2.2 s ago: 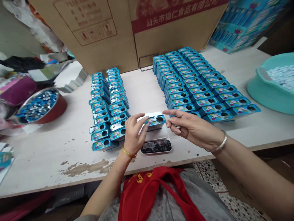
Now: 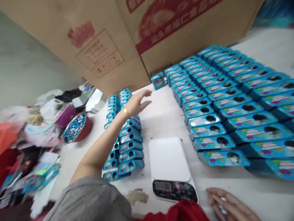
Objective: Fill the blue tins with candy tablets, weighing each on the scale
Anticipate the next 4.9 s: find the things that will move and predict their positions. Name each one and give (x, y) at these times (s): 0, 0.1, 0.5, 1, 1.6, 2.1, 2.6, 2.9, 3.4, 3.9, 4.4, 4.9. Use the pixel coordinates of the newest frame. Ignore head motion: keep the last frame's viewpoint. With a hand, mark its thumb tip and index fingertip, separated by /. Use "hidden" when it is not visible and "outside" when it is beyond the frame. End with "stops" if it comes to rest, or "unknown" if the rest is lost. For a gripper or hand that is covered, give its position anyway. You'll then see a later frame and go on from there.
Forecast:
blue candy tin: (130, 166) (130, 166) (136, 173) (170, 163) (166, 163) stops
handful of white candy tablets: hidden (223, 213) outside outside (227, 215) (223, 214) (193, 214) (192, 215) (217, 209) (239, 218) outside (238, 219)
left hand: (150, 103)/(152, 96) (141, 141)/(142, 134) (133, 185)/(132, 184) (175, 175)/(172, 167) (145, 177)/(145, 163) (160, 177)/(152, 156) outside outside/(191, 220) (166, 171)/(168, 167) (168, 175)/(169, 170) (151, 166)/(152, 160) (165, 174)/(163, 156)

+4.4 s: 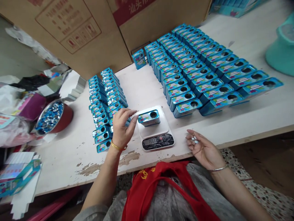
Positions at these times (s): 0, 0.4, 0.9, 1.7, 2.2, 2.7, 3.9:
blue candy tin: (149, 117) (149, 117) (138, 64) (140, 62) stops
blue candy tin: (115, 128) (115, 128) (118, 128) (121, 127) (152, 119) (149, 117) (149, 117)
left hand: (137, 117)/(138, 114) (149, 122)/(147, 111) (137, 65)/(137, 60) (125, 130)/(121, 128) (152, 121)/(149, 119) (136, 115)/(135, 110) (154, 126)/(147, 107)

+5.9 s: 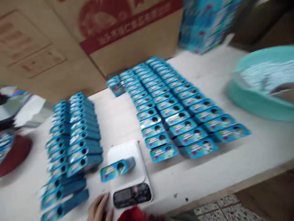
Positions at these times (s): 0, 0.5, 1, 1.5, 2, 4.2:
blue candy tin: (84, 164) (84, 164) (84, 164) (84, 164) (84, 164) (85, 173)
handful of white candy tablets: hidden hidden (162, 143) (117, 177) (116, 175) hidden
left hand: (108, 210)/(109, 196) (110, 217)/(109, 202) (108, 219)/(107, 206) (108, 220)/(107, 208) (108, 219)/(108, 208) (84, 169)/(82, 164)

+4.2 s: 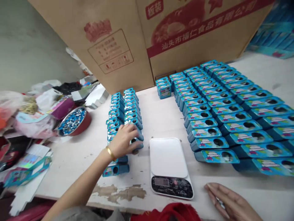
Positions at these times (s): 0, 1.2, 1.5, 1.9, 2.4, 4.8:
blue candy tin: (135, 144) (170, 150) stops
handful of white candy tablets: hidden (223, 201) (219, 195) (192, 165) hidden hidden
left hand: (143, 138)/(140, 135) (148, 169)/(147, 164) (148, 172)/(148, 168) (152, 164)/(151, 157) (148, 166)/(150, 163) (140, 134)/(138, 132)

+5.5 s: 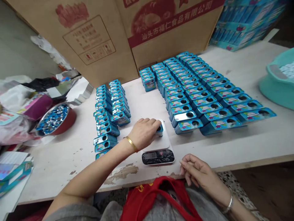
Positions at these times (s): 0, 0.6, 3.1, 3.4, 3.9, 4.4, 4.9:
handful of white candy tablets: hidden hidden (212, 97) (156, 124) (162, 124) (164, 129) (168, 144)
left hand: (159, 134)/(158, 127) (134, 135)/(133, 134) (138, 151)/(138, 151) (136, 160)/(137, 159) (137, 160)/(138, 159) (137, 158)/(139, 158) (150, 138)/(147, 124)
right hand: (181, 160)/(183, 168) (179, 153)/(181, 157) (197, 99)/(193, 100) (152, 124)/(150, 124) (152, 126)/(153, 125) (158, 123)/(158, 122) (163, 135)/(162, 136)

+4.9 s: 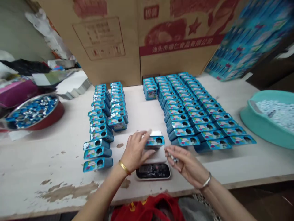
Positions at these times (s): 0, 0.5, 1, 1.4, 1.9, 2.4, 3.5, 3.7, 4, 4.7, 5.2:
blue candy tin: (154, 142) (153, 93) (153, 96) stops
blue candy tin: (117, 123) (117, 123) (123, 122) (133, 129) (157, 142) (155, 143) (155, 143) (155, 143) (155, 143) (155, 143) (154, 122)
handful of white candy tablets: (174, 159) (178, 167) (181, 174) (182, 183) (191, 193) (189, 191) (181, 159) (180, 154) (184, 175) (178, 156) (185, 179)
left hand: (152, 150)/(151, 134) (152, 96)/(152, 91) (130, 119)/(127, 115) (136, 131)/(134, 131) (163, 148)/(159, 141) (133, 181)/(132, 181) (130, 183)/(131, 182) (131, 184)/(132, 183) (131, 184)/(132, 182) (132, 183)/(132, 179) (154, 125)/(155, 117)

